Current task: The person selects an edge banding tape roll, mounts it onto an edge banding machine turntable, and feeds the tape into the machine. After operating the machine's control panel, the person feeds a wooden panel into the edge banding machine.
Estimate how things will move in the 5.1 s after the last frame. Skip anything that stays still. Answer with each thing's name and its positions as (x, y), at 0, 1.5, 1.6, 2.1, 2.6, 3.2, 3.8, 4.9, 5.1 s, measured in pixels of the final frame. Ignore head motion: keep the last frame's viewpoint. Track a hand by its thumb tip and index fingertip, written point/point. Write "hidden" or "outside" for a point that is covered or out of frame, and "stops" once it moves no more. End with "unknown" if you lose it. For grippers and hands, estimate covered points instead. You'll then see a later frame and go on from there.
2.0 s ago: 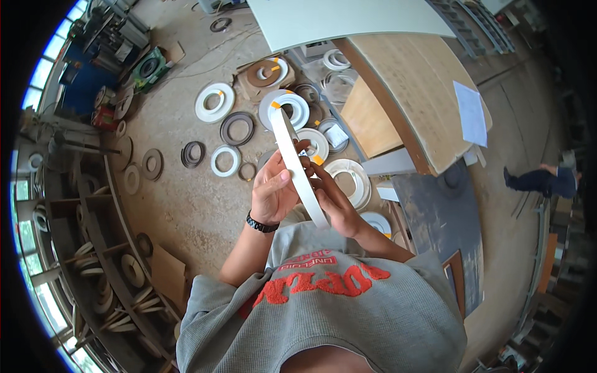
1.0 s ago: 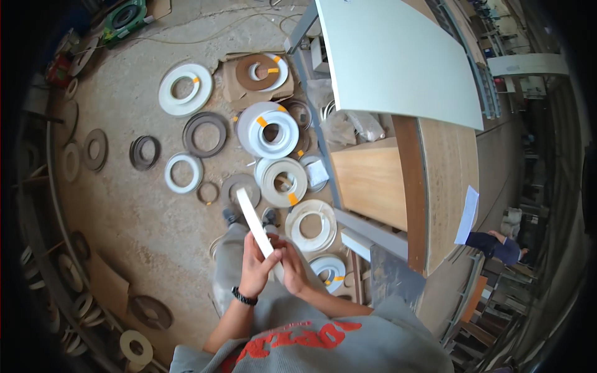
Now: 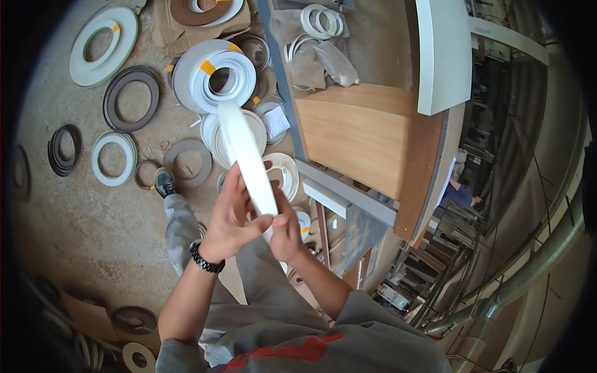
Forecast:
white edge banding roll: (248, 166) (458, 228) (483, 213) (458, 36) (454, 50) (454, 53) (455, 52) (449, 52) (499, 64)
left hand: (269, 223)/(249, 156) (434, 56)/(399, 9) (428, 116)/(412, 60) (402, 114)/(391, 73) (444, 89)/(429, 53) (441, 44)/(432, 44) (438, 80)/(428, 68) (174, 349)/(172, 344) (139, 292)/(134, 285)
right hand: (282, 213)/(259, 182) (477, 283)/(457, 254) (493, 270)/(480, 239) (435, 85)/(458, 56) (446, 110)/(461, 80) (448, 122)/(464, 94) (446, 123)/(462, 93) (433, 76)/(443, 63) (512, 84)/(492, 71)

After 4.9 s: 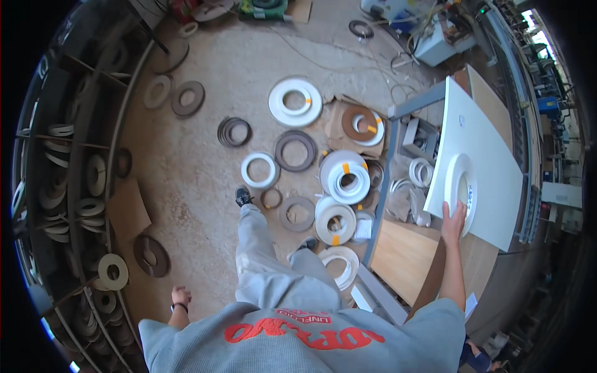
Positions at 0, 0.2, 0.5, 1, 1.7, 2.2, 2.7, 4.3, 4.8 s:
white edge banding roll: (460, 194) (471, 192) (377, 131) outside outside outside outside outside outside
piece of clear adhesive tape: hidden hidden (364, 190) outside outside hidden hidden hidden hidden
left hand: (183, 283)/(185, 280) (222, 232)/(223, 228) (162, 158)/(165, 152) outside outside outside outside outside outside
right hand: (447, 205)/(458, 201) (473, 199)/(472, 198) (415, 162)/(403, 159) outside outside outside outside outside outside

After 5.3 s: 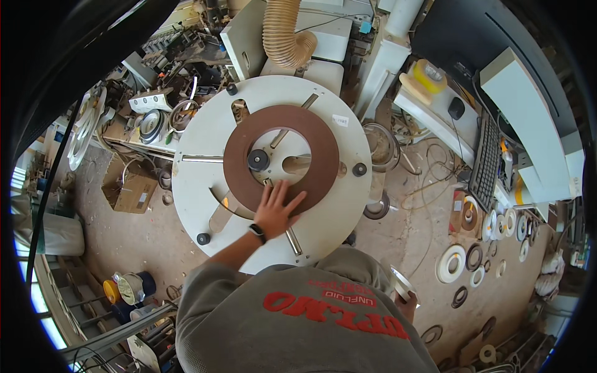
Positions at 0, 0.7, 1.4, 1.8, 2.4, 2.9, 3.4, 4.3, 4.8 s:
white edge banding roll: (403, 284) (387, 302) (407, 307) (440, 304) (441, 328) (465, 302) (480, 273) (505, 250) (450, 244)
brown edge banding roll: (281, 160) (272, 153) (327, 141) (482, 252) (541, 225) (564, 188) (540, 165) stops
left hand: (298, 214)/(303, 191) (288, 200)/(269, 175) (344, 133)/(322, 126) (475, 242)/(462, 244) (531, 221)/(527, 222) (561, 187)/(558, 185) (529, 180)/(531, 169) (490, 236)/(486, 229) (446, 257)/(445, 253)
right hand: (404, 289)/(406, 289) (387, 313)/(385, 307) (411, 313)/(407, 308) (440, 310)/(435, 308) (442, 325)/(444, 328) (467, 309)/(460, 308) (484, 283)/(478, 287) (505, 258)/(501, 254) (471, 250)/(462, 249)

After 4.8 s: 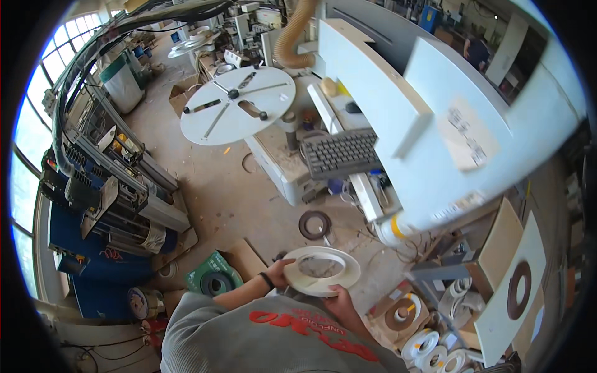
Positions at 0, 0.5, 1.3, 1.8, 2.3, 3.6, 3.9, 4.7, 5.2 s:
white edge banding roll: (321, 270) (229, 176) (240, 95) stops
piece of clear adhesive tape: hidden (220, 204) (221, 101) stops
left hand: (294, 261)/(302, 265) (205, 188)/(204, 186) (188, 126)/(189, 125) (179, 116)/(178, 115) (182, 114)/(185, 114) (243, 85)/(242, 86) (245, 83)/(247, 83) (248, 74)/(250, 73) (206, 88)/(209, 85)
right hand: (331, 289)/(325, 282) (240, 192)/(237, 185) (230, 110)/(229, 115) (213, 123)/(216, 123) (211, 100)/(215, 100) (189, 92)/(191, 93) (193, 86)/(196, 86) (191, 90)/(195, 91) (202, 90)/(204, 93)

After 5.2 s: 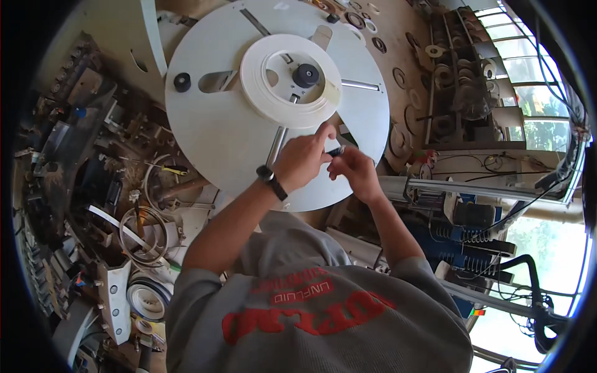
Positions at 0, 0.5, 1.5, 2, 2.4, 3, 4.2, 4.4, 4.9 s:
white edge banding roll: (290, 80) (290, 80) (286, 87) (286, 93) (286, 93) (286, 93) (288, 91) (283, 89) (273, 70)
thin dark knife blade: (335, 152) (339, 113) (334, 97) (355, 83) (368, 90) (344, 117) hidden hidden hidden
piece of clear adhesive tape: (331, 93) (331, 92) (330, 90) (311, 97) (231, 79) hidden hidden hidden hidden
left hand: (322, 157)/(327, 140) (329, 93)/(337, 86) (319, 95)/(328, 93) (295, 102)/(304, 93) (219, 104)/(220, 94) (166, 303)/(157, 301) (312, 134)/(316, 101) (287, 133)/(290, 101) (194, 177)/(184, 152)
right hand: (333, 161)/(331, 156) (347, 124)/(345, 124) (339, 109)/(332, 112) (359, 94)/(350, 95) (368, 104)/(359, 104) (349, 132)/(343, 134) (347, 130)/(344, 127) (334, 142)/(331, 141) (195, 161)/(189, 160)

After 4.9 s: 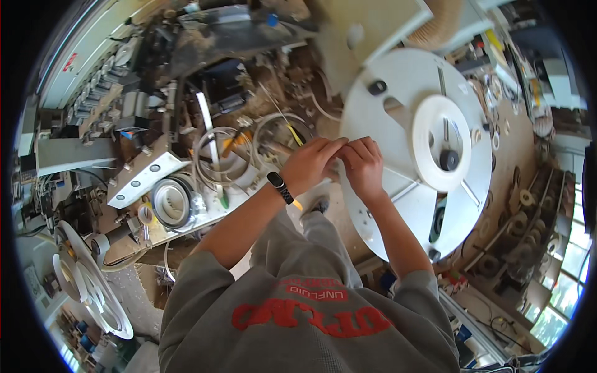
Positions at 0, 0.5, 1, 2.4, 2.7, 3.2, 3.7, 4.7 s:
white edge banding roll: (441, 143) (448, 132) (455, 148) (454, 159) (455, 162) (451, 159) (450, 152) (441, 141)
left hand: (331, 162)/(345, 140) (246, 18)/(245, 12) (221, 49)/(221, 37) (221, 74)/(224, 69) (211, 33)/(204, 34) (229, 34)/(231, 24) (202, 46)/(197, 39) (184, 91)/(191, 70)
right hand: (342, 152)/(340, 148) (291, 20)/(287, 11) (276, 27)/(272, 23) (337, 151)/(338, 144) (345, 71)/(345, 66) (315, 30)/(317, 19) (263, 28)/(264, 23) (225, 34)/(221, 29)

